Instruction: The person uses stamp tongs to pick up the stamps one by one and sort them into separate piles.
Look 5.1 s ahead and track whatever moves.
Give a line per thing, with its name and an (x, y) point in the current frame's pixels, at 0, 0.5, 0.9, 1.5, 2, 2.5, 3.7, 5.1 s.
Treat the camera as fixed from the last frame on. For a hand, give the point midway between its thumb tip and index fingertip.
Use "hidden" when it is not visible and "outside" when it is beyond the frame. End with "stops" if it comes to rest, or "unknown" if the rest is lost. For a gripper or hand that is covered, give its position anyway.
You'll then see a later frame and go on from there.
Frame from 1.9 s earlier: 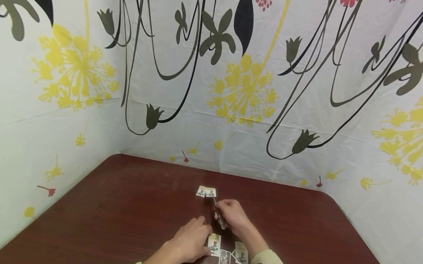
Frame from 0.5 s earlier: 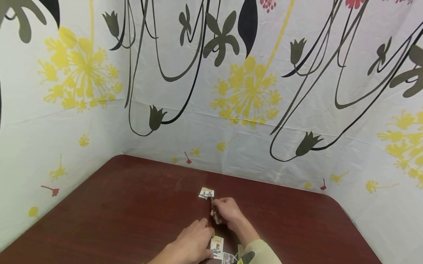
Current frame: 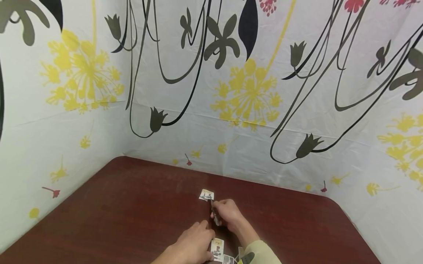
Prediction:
metal stamp tongs: (213, 210) (214, 209) (218, 211) (225, 215) (227, 221) (229, 229) (228, 263) outside
right hand: (216, 208) (217, 208) (221, 209) (227, 215) (230, 219) (233, 232) outside outside

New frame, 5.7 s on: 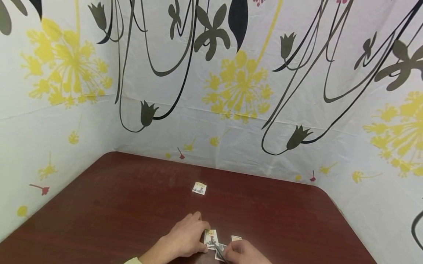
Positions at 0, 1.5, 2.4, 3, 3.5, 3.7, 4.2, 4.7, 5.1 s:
metal stamp tongs: (221, 252) (229, 245) (229, 235) (227, 230) (225, 222) (224, 221) (222, 217) (219, 213) (218, 211)
white and yellow portrait stamp: (211, 238) (218, 227) (218, 214) (216, 207) (215, 202) (214, 201) (213, 197) (211, 195) (210, 193)
right hand: (229, 260) (233, 250) (230, 234) (226, 228) (225, 220) (224, 219) (222, 216) (220, 212) (219, 209)

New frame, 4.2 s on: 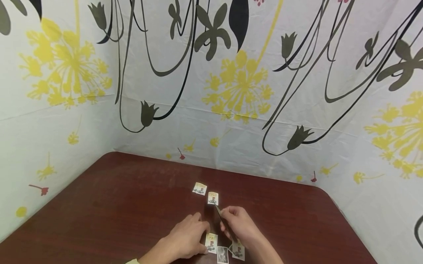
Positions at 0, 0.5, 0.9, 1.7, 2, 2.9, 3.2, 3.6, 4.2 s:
metal stamp tongs: (222, 218) (220, 214) (219, 212) (216, 209) (215, 207) (213, 204) stops
white and yellow portrait stamp: (213, 198) (211, 196) (211, 194) (208, 190) stops
right hand: (222, 217) (220, 213) (219, 210) (217, 205) (216, 203) stops

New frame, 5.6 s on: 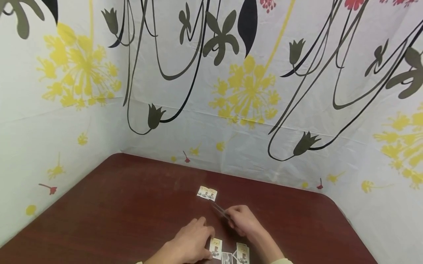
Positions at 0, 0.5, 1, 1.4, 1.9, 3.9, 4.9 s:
metal stamp tongs: (222, 212) (226, 219) (229, 231) (231, 243) (225, 260) stops
left hand: (215, 250) (215, 250) (215, 247) (214, 240) stops
right hand: (228, 215) (231, 221) (233, 237) (235, 249) outside outside outside

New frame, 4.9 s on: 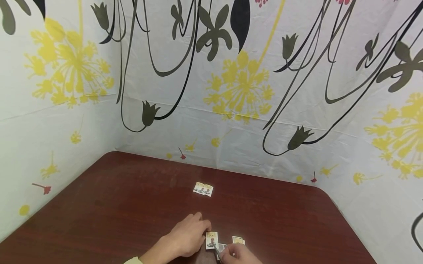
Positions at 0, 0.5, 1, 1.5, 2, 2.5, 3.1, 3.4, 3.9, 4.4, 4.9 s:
metal stamp tongs: (219, 255) (222, 253) (226, 250) (231, 246) (233, 242) (232, 233) (228, 224) (226, 220) (224, 216) (223, 214) (221, 211)
white and yellow portrait stamp: (212, 241) (215, 238) (219, 234) (225, 229) (225, 225) (226, 214) (223, 203) (222, 198) (221, 196) (219, 194) (216, 193)
left hand: (210, 236) (211, 238) (210, 242) (218, 250) (223, 256) stops
right hand: (226, 261) (227, 257) (232, 255) (235, 250) (235, 246) (234, 234) (228, 220) (227, 214) (224, 210) (222, 208) (221, 206)

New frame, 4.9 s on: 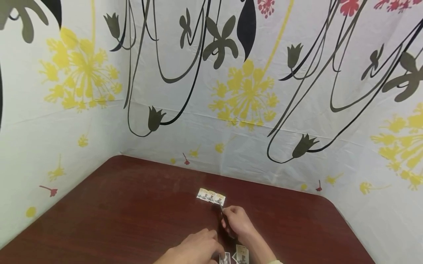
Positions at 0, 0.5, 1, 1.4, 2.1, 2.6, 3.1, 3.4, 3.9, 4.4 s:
metal stamp tongs: (225, 217) (224, 213) (223, 211) (222, 210) (221, 209) (222, 210) (223, 209) (224, 210) (227, 212) (235, 218)
right hand: (225, 212) (225, 210) (224, 210) (224, 210) (225, 209) (225, 210) (225, 209) (226, 210) (229, 211) (238, 219)

